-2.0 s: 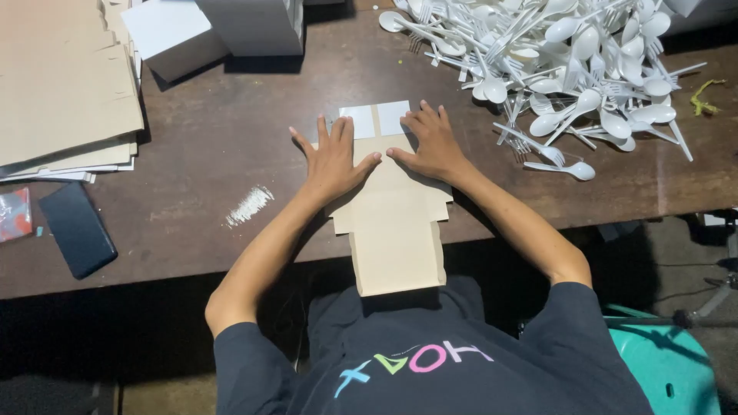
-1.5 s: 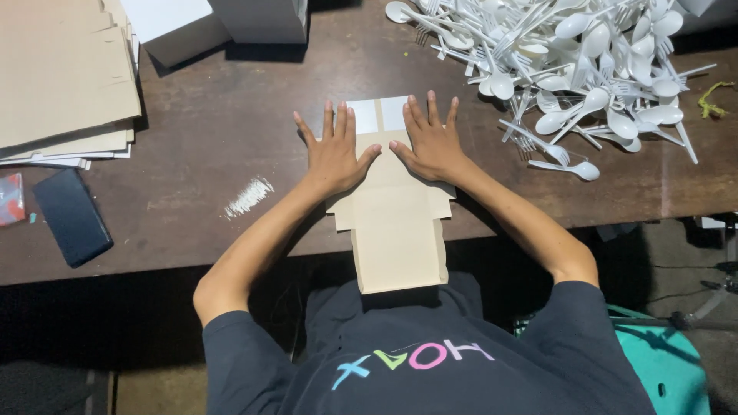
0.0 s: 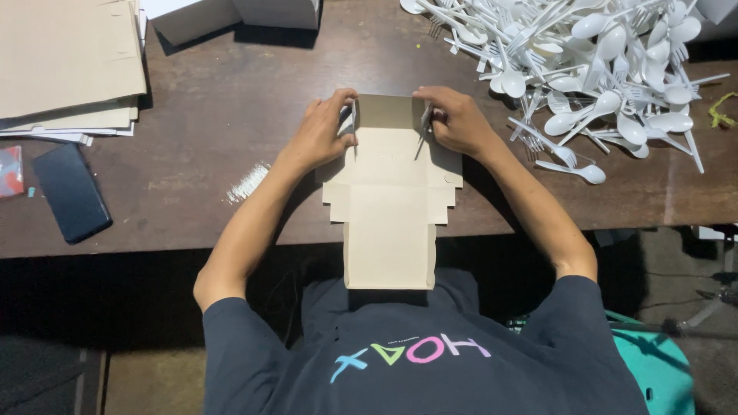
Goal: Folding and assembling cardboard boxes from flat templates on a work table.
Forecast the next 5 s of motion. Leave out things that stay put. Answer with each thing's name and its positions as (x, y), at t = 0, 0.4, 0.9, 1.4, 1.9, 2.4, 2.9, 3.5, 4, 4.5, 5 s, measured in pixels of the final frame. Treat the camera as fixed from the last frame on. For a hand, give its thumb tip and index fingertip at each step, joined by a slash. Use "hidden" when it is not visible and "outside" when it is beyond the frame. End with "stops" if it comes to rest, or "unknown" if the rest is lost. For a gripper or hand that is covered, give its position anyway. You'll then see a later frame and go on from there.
tan cardboard box template: (390, 190) (384, 197) (386, 202) (386, 203) (386, 203) (389, 186) (387, 178) (385, 176) (384, 174) (386, 173) (395, 170)
left hand: (359, 141)/(356, 96) (345, 130)/(362, 105) (359, 127)/(357, 98) (358, 135)/(359, 107) (327, 135)/(314, 136) (321, 118)/(320, 120) (327, 98)/(330, 112) (327, 99)/(334, 114) (330, 98)/(336, 111) (339, 102)/(338, 112) (341, 104)/(336, 113)
right hand: (435, 113)/(414, 93) (428, 104)/(414, 100) (422, 126)/(415, 100) (352, 117)/(344, 112) (345, 133)/(339, 120) (358, 118)/(348, 100) (354, 113)/(348, 86) (351, 113)/(346, 88) (348, 114)/(347, 83) (347, 114)/(342, 84) (356, 103)/(358, 102)

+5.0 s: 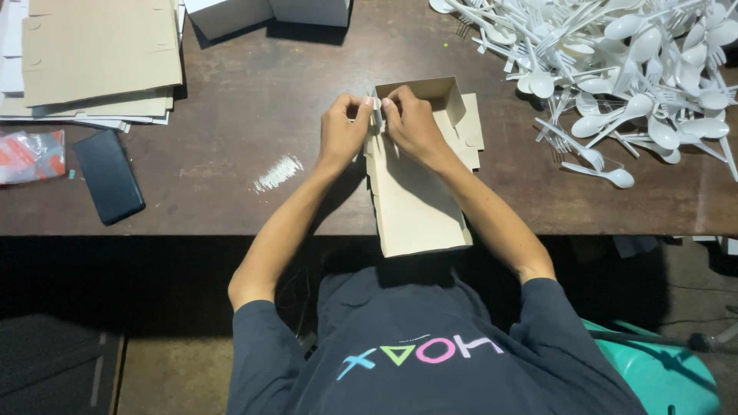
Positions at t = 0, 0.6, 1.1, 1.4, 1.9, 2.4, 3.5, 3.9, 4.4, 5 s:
tan cardboard box template: (421, 167) (422, 166) (422, 167) (421, 168) (416, 167) (412, 162) (406, 161) (406, 156) (402, 160) (400, 166)
left hand: (371, 100)/(365, 109) (374, 104)/(367, 111) (368, 108)/(356, 98) (369, 107)/(356, 89) (355, 105)/(348, 110) (347, 107)/(344, 88) (360, 115)/(350, 76) (358, 116)/(351, 76) (390, 76)/(391, 73) (433, 112)/(435, 79)
right hand: (387, 100)/(388, 99) (382, 95)/(383, 108) (384, 100)/(387, 112) (381, 115)/(379, 117) (374, 135)/(366, 121) (386, 145)/(387, 114) (437, 130)/(457, 101) (435, 130)/(457, 101) (439, 135)/(464, 108) (458, 123)/(472, 101)

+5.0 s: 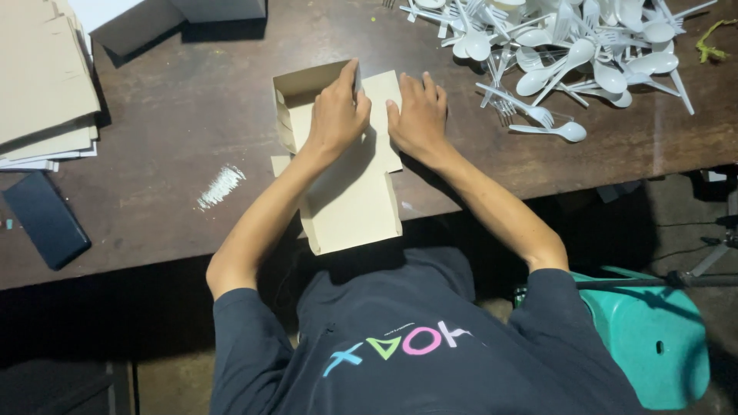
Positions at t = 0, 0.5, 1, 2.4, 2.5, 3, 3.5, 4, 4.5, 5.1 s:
left hand: (358, 95)/(354, 59) (361, 98)/(356, 70) (357, 104)/(358, 75) (362, 89)/(356, 75) (364, 89)/(356, 74) (365, 90)/(356, 72) (368, 93)/(362, 70) (372, 93)/(365, 74) (364, 107)/(371, 69) (295, 85)/(260, 54)
right hand: (390, 101)/(402, 76) (373, 85)/(386, 36) (373, 84)/(392, 26) (383, 74)/(402, 24) (381, 72)/(402, 24) (379, 73)/(402, 23) (375, 73)/(398, 24) (380, 73)/(398, 36) (378, 75)/(379, 52) (359, 82)/(382, 49)

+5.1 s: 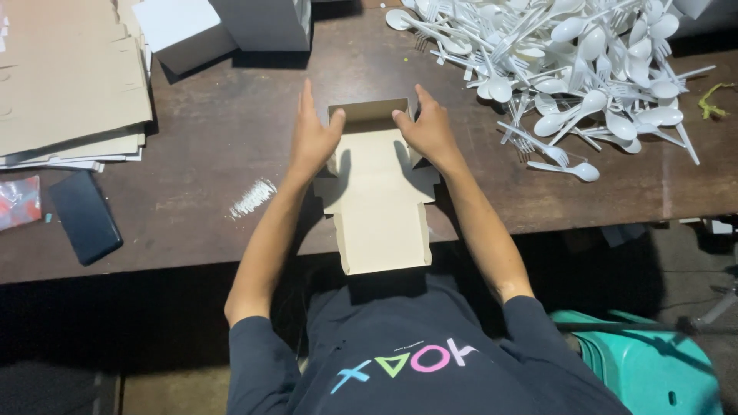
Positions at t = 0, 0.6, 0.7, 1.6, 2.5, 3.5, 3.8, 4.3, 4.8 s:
tan cardboard box template: (376, 187) (376, 187) (378, 188) (382, 190) (382, 193) (378, 170) (360, 116) stops
left hand: (341, 111)/(312, 82) (335, 134)/(328, 107) (341, 125)/(332, 109) (328, 132)/(337, 119) (338, 131)/(337, 109) (317, 116)/(318, 113) (291, 129)/(297, 130) (337, 127)/(292, 108) (350, 139)/(341, 110)
right hand: (398, 113)/(420, 86) (406, 122)/(409, 95) (403, 122)/(406, 95) (411, 120)/(399, 99) (417, 161)/(430, 149) (360, 122)/(350, 100) (393, 99)/(401, 80) (398, 97)/(426, 88) (392, 137)/(386, 88)

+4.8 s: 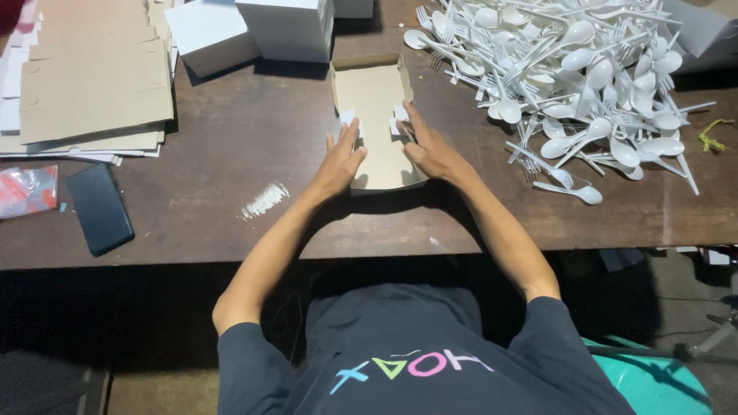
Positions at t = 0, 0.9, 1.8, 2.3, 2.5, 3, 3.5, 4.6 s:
tan cardboard box template: (377, 124) (379, 123) (379, 121) (379, 124) (380, 127) (381, 133) (373, 128) (381, 143)
left hand: (366, 149)/(358, 120) (346, 125)/(348, 119) (343, 128)/(342, 115) (343, 129)/(336, 128) (347, 138)/(333, 131) (347, 146)/(333, 131) (350, 143)/(334, 126) (359, 129)/(357, 131)
right hand: (407, 149)/(403, 102) (407, 129)/(413, 102) (412, 120)/(418, 134) (412, 117)/(419, 122) (417, 110)/(427, 123) (354, 133)/(364, 137) (365, 145)/(352, 97) (377, 131)/(376, 129)

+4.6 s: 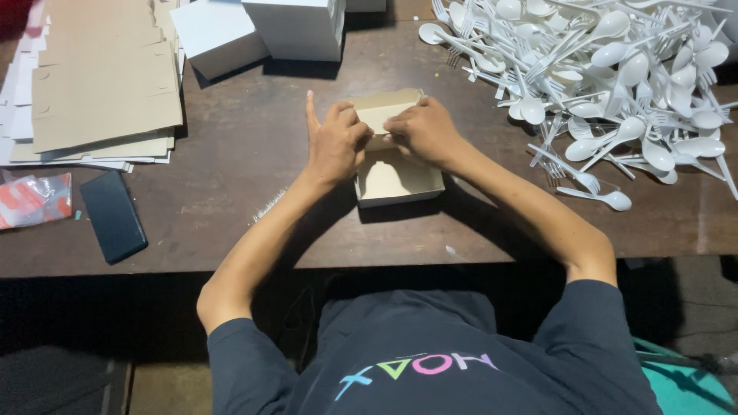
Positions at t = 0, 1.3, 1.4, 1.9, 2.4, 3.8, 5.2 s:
tan cardboard box template: (393, 149) (397, 148) (399, 146) (404, 138) (399, 139) (389, 138) (391, 138)
left hand: (370, 135)/(368, 137) (385, 136)/(390, 132) (391, 131)/(393, 131) (352, 121)/(345, 140) (344, 134)/(349, 142) (339, 128)/(348, 139) (341, 131)/(346, 145)
right hand: (389, 137)/(388, 135) (422, 139)/(426, 135) (424, 136)/(427, 137) (417, 119)/(425, 111) (365, 131)/(359, 121) (362, 136)/(349, 128) (359, 139)/(347, 120)

